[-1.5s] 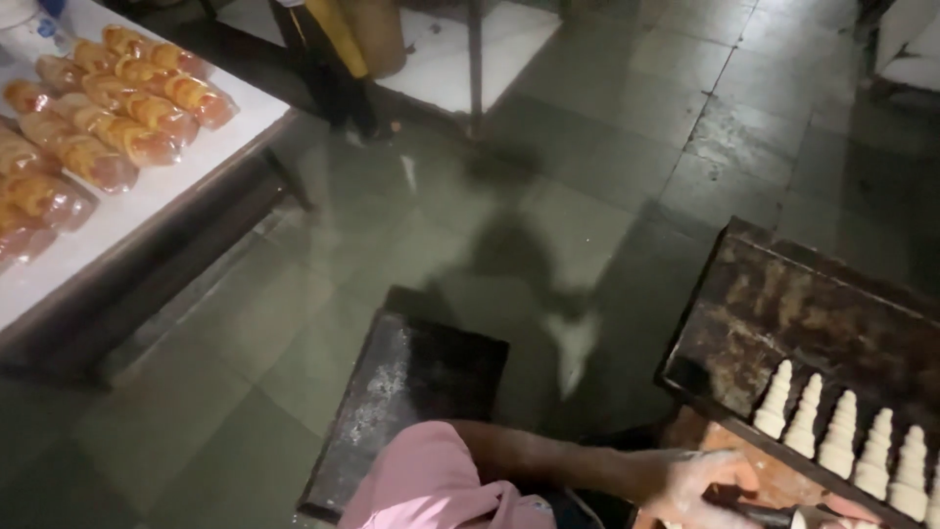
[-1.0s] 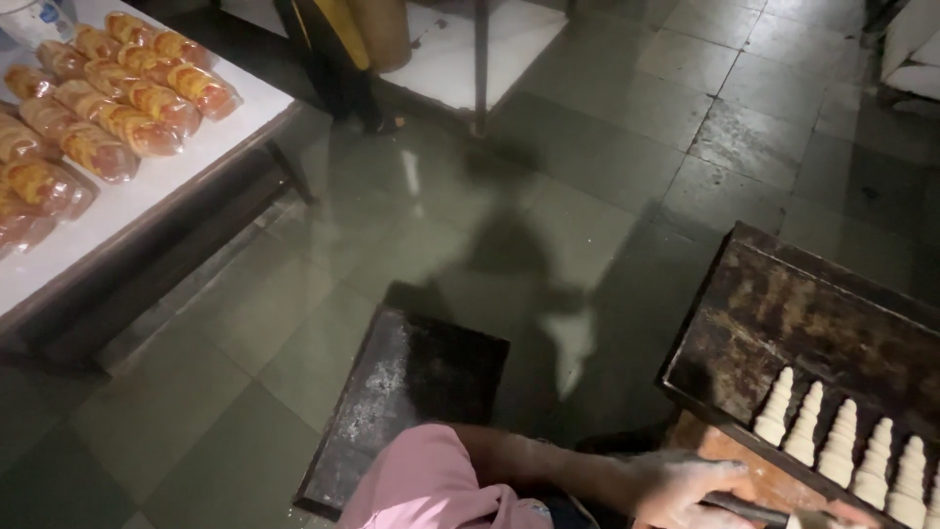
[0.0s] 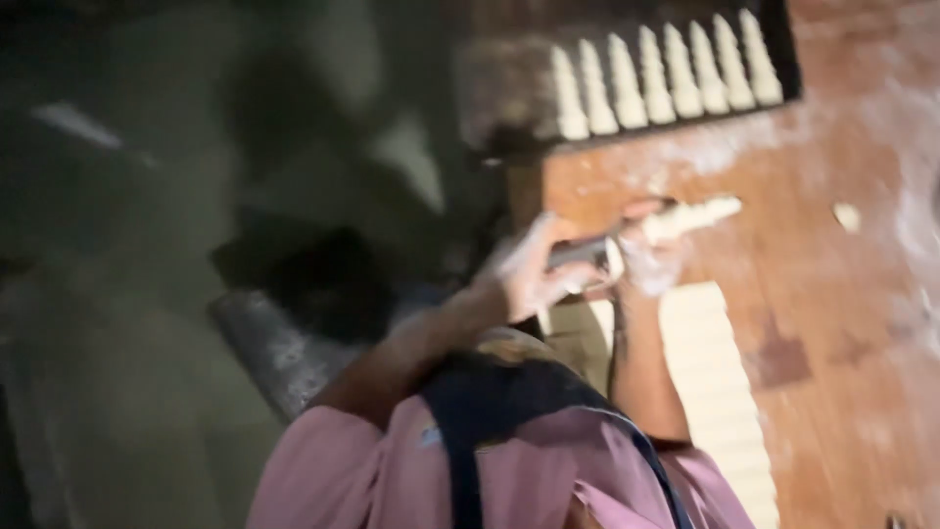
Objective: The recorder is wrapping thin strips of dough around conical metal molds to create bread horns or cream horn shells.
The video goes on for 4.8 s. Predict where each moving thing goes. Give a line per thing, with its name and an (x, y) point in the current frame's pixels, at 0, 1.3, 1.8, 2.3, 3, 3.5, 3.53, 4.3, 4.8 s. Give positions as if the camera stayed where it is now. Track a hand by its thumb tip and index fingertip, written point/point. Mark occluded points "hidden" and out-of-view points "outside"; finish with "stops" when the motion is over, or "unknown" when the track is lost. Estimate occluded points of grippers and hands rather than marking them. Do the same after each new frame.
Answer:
conical metal mold wrapped in dough: (643, 235) (678, 267) (675, 270) (640, 255) (601, 283) (553, 310) (557, 308) (648, 308) (683, 340)
long dough strip: (684, 294) (684, 294) (684, 294) (684, 294) (661, 309) (700, 274) (707, 273) (659, 331) (699, 373)
left hand: (593, 262)/(578, 249) (590, 274)/(593, 279) (595, 277)/(591, 293) (628, 277)/(605, 244) (587, 298)/(590, 283) (549, 322)/(559, 316) (553, 321)/(563, 315) (620, 328)/(618, 320) (644, 347)/(647, 334)
right hand: (617, 228)/(627, 217) (610, 295)/(614, 267) (609, 282)/(608, 266) (586, 286)/(596, 275) (708, 314)/(726, 309) (702, 317)/(714, 311) (712, 317)/(724, 312) (655, 360)/(669, 359) (708, 422)/(709, 423)

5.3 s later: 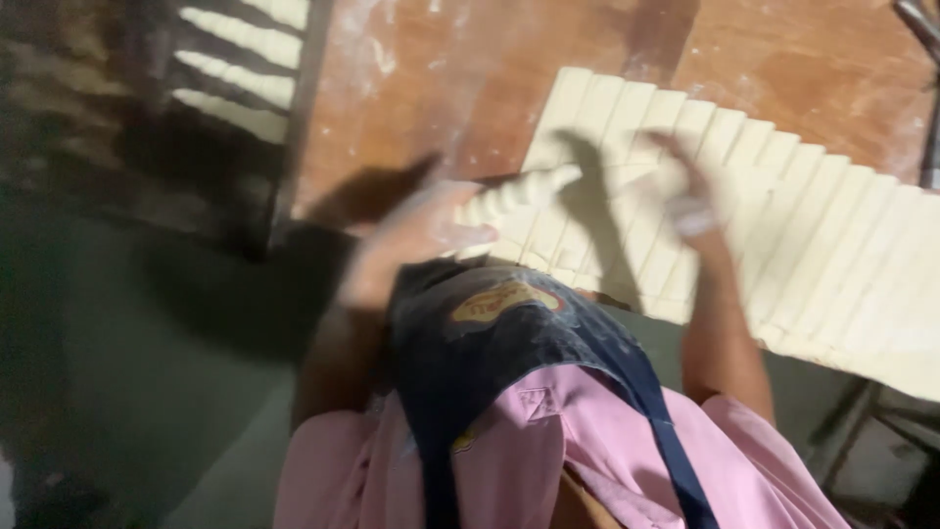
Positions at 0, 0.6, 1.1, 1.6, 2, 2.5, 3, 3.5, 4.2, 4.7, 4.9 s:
conical metal mold wrapped in dough: (514, 195) (506, 182) (458, 127) (448, 132) (481, 140) (524, 142) (553, 130) (593, 95) (600, 109) (639, 99) (627, 101)
long dough strip: (595, 185) (612, 215) (620, 208) (634, 212) (633, 220) (641, 224) (679, 235) (682, 241) (692, 240) (702, 251) (703, 252)
left hand: (494, 239)/(493, 223) (485, 225)/(484, 204) (477, 198)/(468, 176) (471, 204)/(461, 167) (494, 203)/(472, 170) (511, 218)/(514, 167) (501, 206)/(484, 124) (488, 156)/(496, 164) (536, 184)/(524, 156) (554, 164)/(531, 145) (552, 189)/(554, 156)
right hand: (654, 192)/(655, 151) (499, 239)/(504, 218) (499, 212)/(492, 207) (491, 213)/(485, 206) (496, 206)/(495, 203) (503, 217)/(498, 173) (512, 167)/(506, 149) (529, 171)/(530, 115) (553, 161)/(537, 142) (584, 142)/(560, 112) (591, 135)/(554, 124)

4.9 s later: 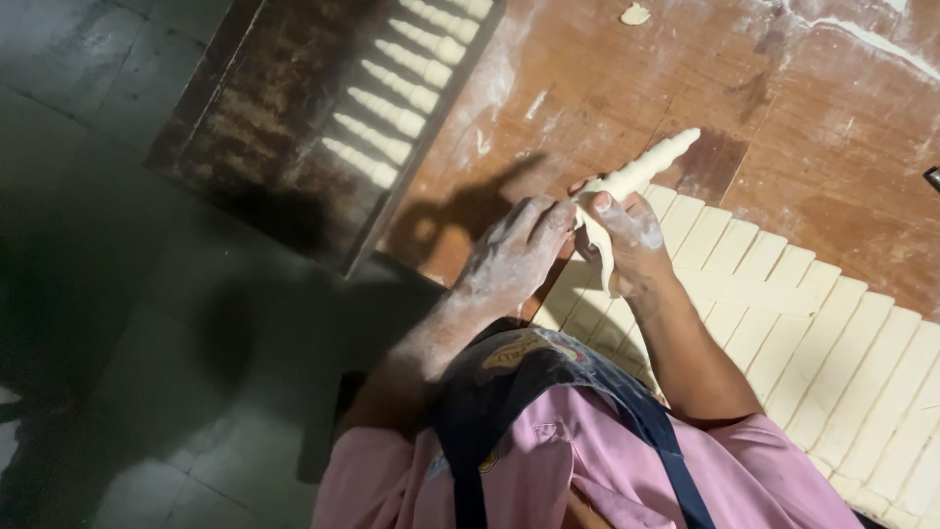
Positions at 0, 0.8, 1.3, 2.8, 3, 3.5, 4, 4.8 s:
conical metal mold wrapped in dough: (634, 172) (622, 174) (616, 177) (449, 238) (437, 242) (429, 224) (429, 232) (426, 214)
long dough strip: (690, 288) (700, 285) (695, 284) (647, 281) stops
left hand: (570, 237)/(571, 208) (567, 235)/(550, 211) (519, 207)/(529, 249) (485, 279)/(485, 248) (478, 284)/(478, 244) (461, 247)/(442, 206) (388, 217)/(368, 207) (394, 208)/(392, 193)
right hand: (604, 195)/(580, 191) (596, 197)/(576, 190) (563, 238)/(554, 199) (496, 262)/(485, 219) (509, 248)/(488, 220) (494, 267)/(503, 244) (495, 266)/(500, 250) (481, 234)/(492, 232)

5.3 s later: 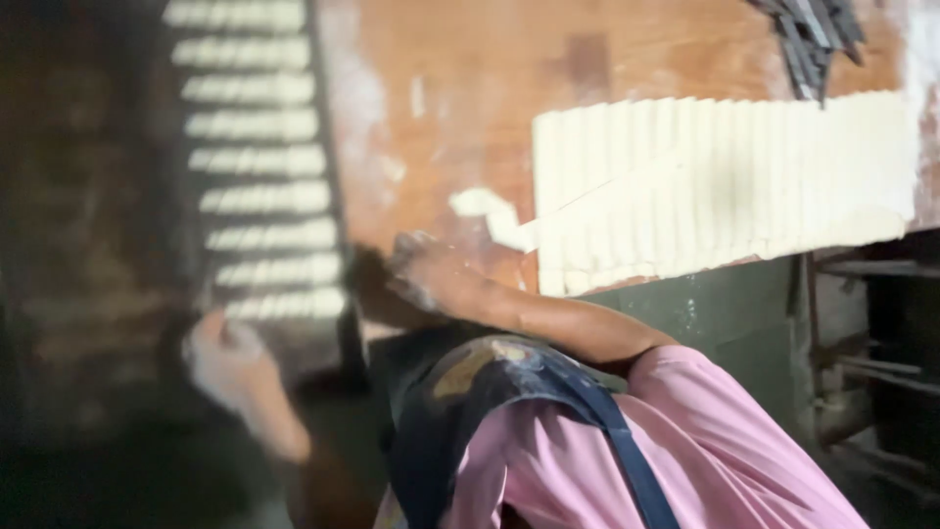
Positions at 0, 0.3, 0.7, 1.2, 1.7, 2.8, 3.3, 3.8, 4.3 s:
conical metal mold: hidden (805, 6) (793, 44) (698, 98) (497, 295) (441, 283) (469, 301) (491, 322) (531, 328)
long dough strip: (566, 213) (566, 213) (566, 213) (566, 213) (566, 213) (534, 258) (497, 269) (492, 265) (496, 254)
left hand: (231, 320)/(221, 310) (311, 268)/(308, 268) (458, 243)/(453, 236) (511, 252)/(498, 238) (456, 267)/(453, 258) (427, 273)/(416, 261) (456, 277)/(448, 261) (472, 271)/(463, 278) (498, 303)/(478, 302)
right hand: (404, 279)/(402, 271) (643, 142)/(646, 129) (749, 74)/(764, 52) (637, 122)/(642, 103) (507, 285)/(484, 263) (467, 226)/(473, 209) (476, 260)/(474, 255) (482, 270)/(472, 255) (497, 266)/(489, 239)

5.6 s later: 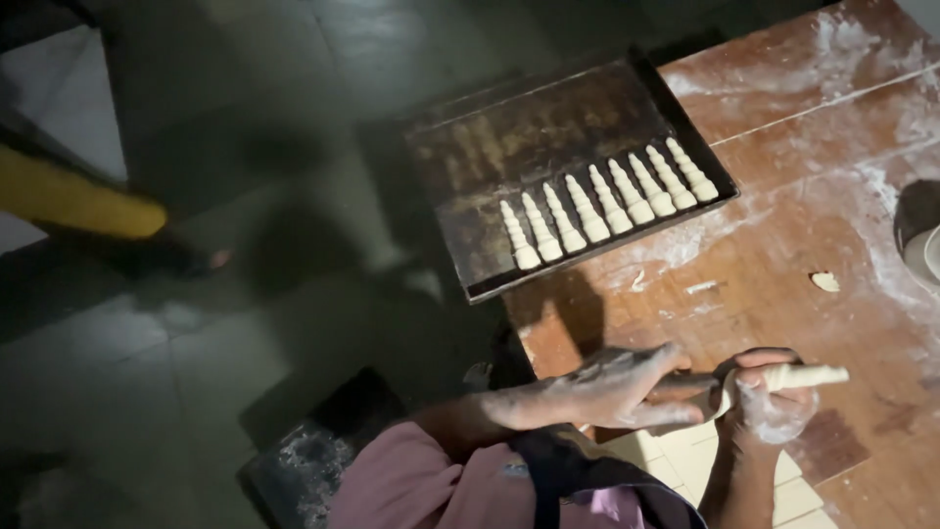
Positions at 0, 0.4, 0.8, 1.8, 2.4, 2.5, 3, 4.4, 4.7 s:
conical metal mold: (734, 381) (761, 375) (772, 379) (791, 360) (809, 368) (815, 384) (837, 389) (812, 392) (798, 395)
long dough strip: (764, 381) (776, 377) (788, 376) (791, 358) (811, 367) (813, 383) (822, 387) (799, 387) (798, 393)
left hand: (693, 405)/(686, 381) (696, 388)/(672, 378) (697, 394)/(690, 384) (699, 385)/(695, 370) (707, 388)/(714, 382) (696, 365)/(698, 390) (720, 372)/(717, 389) (719, 375)/(715, 359) (716, 389)/(736, 368)
right hand: (746, 374)/(741, 365) (760, 378)/(756, 358) (754, 392)/(749, 359) (737, 364)/(738, 343) (747, 380)/(746, 349) (743, 380)/(742, 348) (768, 381)/(762, 355) (765, 379)/(742, 356) unknown

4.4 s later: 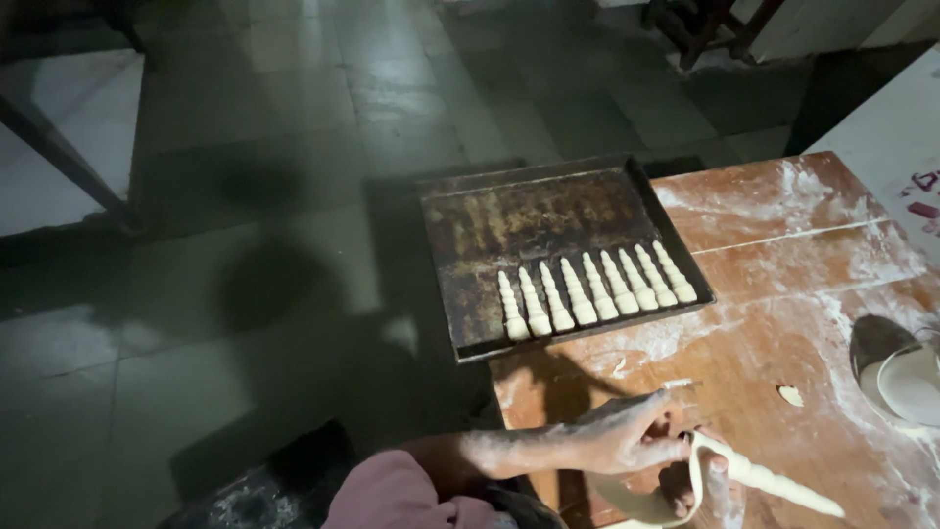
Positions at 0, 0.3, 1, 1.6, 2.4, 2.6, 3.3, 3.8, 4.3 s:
conical metal mold: (761, 476) (750, 472) (704, 454) (617, 405) (599, 387) (588, 337) (614, 364) (625, 371) (600, 338)
long dough strip: (749, 472) (750, 472) (689, 448) (604, 411) (596, 389) (588, 337) (614, 364) (625, 371) (600, 338)
left hand: (680, 451)/(676, 437) (679, 462)/(696, 443) (618, 405)/(616, 421) (593, 429)/(599, 419) (582, 420)/(594, 400) (581, 383)/(592, 362) (616, 418)/(632, 403) (620, 434)/(654, 411) (617, 389)/(625, 357)

